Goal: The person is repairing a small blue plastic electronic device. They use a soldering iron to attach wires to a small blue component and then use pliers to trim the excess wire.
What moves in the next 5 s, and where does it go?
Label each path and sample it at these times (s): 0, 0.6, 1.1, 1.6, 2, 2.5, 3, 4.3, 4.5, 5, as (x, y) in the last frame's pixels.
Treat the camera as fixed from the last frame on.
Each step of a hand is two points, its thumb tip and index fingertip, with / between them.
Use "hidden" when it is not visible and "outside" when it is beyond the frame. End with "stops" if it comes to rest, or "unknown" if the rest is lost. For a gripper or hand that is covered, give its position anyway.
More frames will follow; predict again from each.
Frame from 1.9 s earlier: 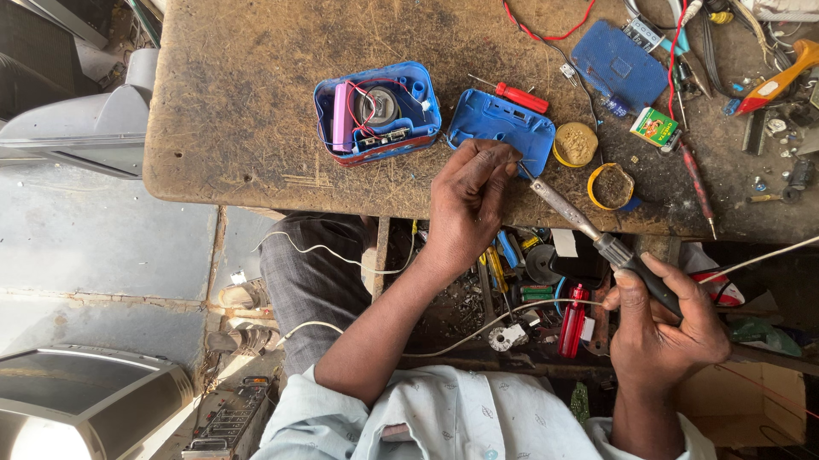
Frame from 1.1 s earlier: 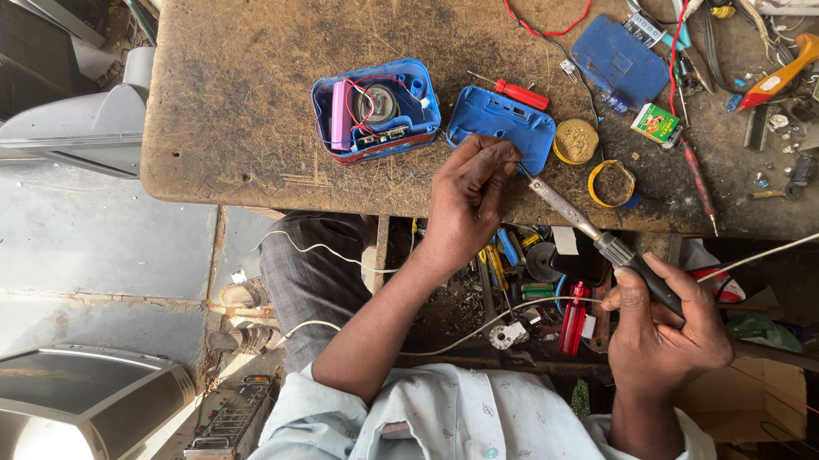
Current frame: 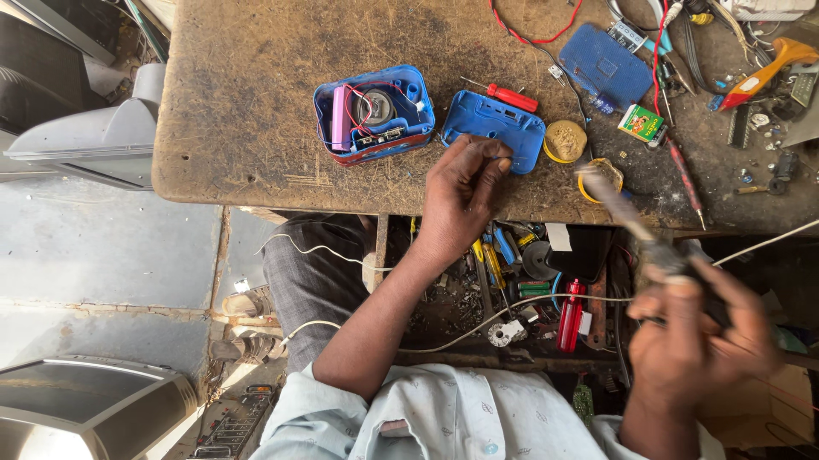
soldering iron with black handle: (653, 245) outside (806, 202) stops
small blue component with wire leads: (504, 157) (479, 163) (509, 167) (515, 168) (519, 170) (517, 169) (513, 170) (515, 171) (517, 169) (526, 170)
left hand: (505, 163)/(507, 157) (482, 162)/(486, 165) (503, 174)/(510, 167) (507, 172)/(512, 166) (508, 173)/(512, 165) (509, 171)/(513, 164) (506, 172)/(506, 168) (505, 171)/(514, 159) (508, 172)/(513, 161) (516, 178)/(520, 161)
right hand: (677, 275)/(684, 266) (817, 302)/outside (785, 237)/(812, 227) (548, 196)/(556, 171) (527, 184)/(532, 166) (524, 183)/(529, 170) (522, 178)/(527, 169) (519, 194)/(532, 172) (519, 190)/(534, 170) (527, 183)/(536, 167)

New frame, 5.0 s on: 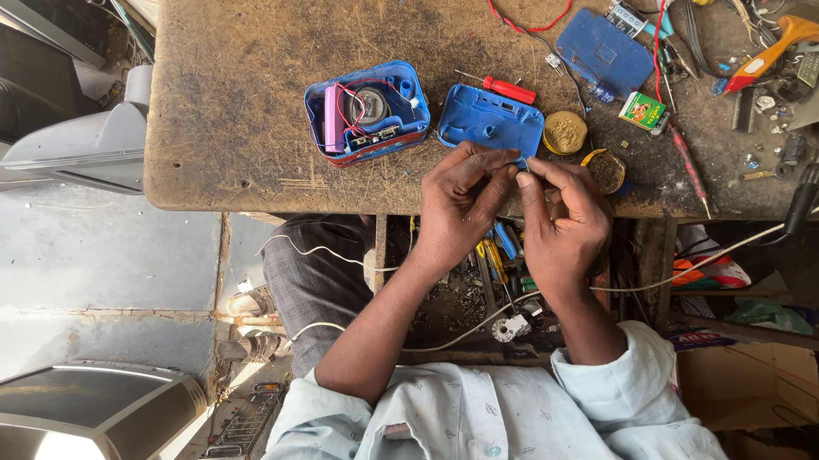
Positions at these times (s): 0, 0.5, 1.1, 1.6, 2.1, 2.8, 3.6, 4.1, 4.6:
small blue component with wire leads: (521, 165) (523, 162) (522, 163) (529, 140) hidden hidden hidden hidden hidden
yellow-handled screwdriver: (496, 264) (496, 264) (496, 264) (496, 264) (496, 264) (496, 264) (496, 264) (474, 247) (435, 309)
left hand: (511, 173)/(514, 156) (513, 176)/(515, 162) (514, 175)/(520, 158) (522, 151)/(527, 141) (498, 159)/(494, 178) (472, 142)/(478, 145) (450, 128)/(455, 135) (449, 127)/(456, 133) (446, 128)/(448, 124)
right hand: (523, 177)/(531, 161) (529, 174)/(535, 158) (534, 176)/(543, 155) (629, 237)/(638, 223) (656, 293)/(668, 287) (557, 290)/(567, 279) (567, 277)/(571, 263) (464, 303)/(470, 269) (484, 232)/(489, 212)

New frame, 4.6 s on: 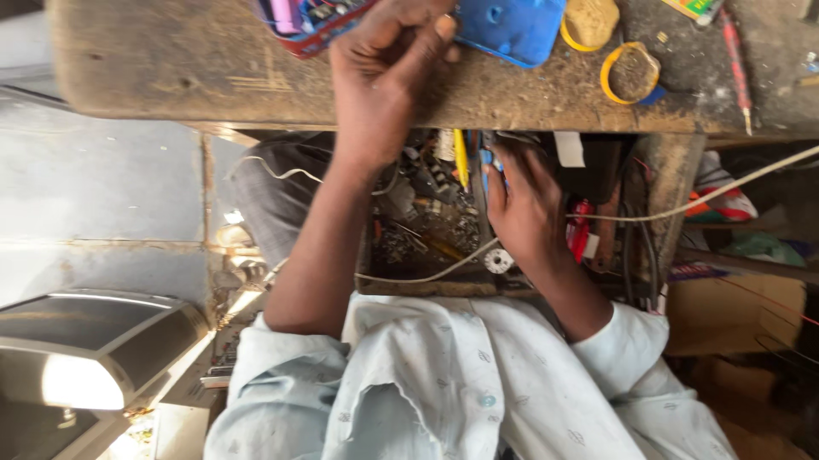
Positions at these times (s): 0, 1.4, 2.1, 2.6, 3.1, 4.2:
small blue component with wire leads: hidden (465, 41) (495, 76) (517, 144) (526, 149) (526, 167)
cutting pliers with blue and red handles: hidden (481, 186) (448, 257) (598, 168) (582, 170) (572, 182)
left hand: (446, 27)/(449, 21) (454, 54)/(464, 28) (489, 85)/(493, 78) (514, 139)/(526, 135) (515, 153)/(534, 140) (519, 163)/(538, 162)
right hand: (488, 169)/(495, 145) (488, 208)/(486, 208) (445, 265)/(449, 220) (598, 173)/(603, 121) (595, 178)/(578, 125) (577, 194)/(559, 149)

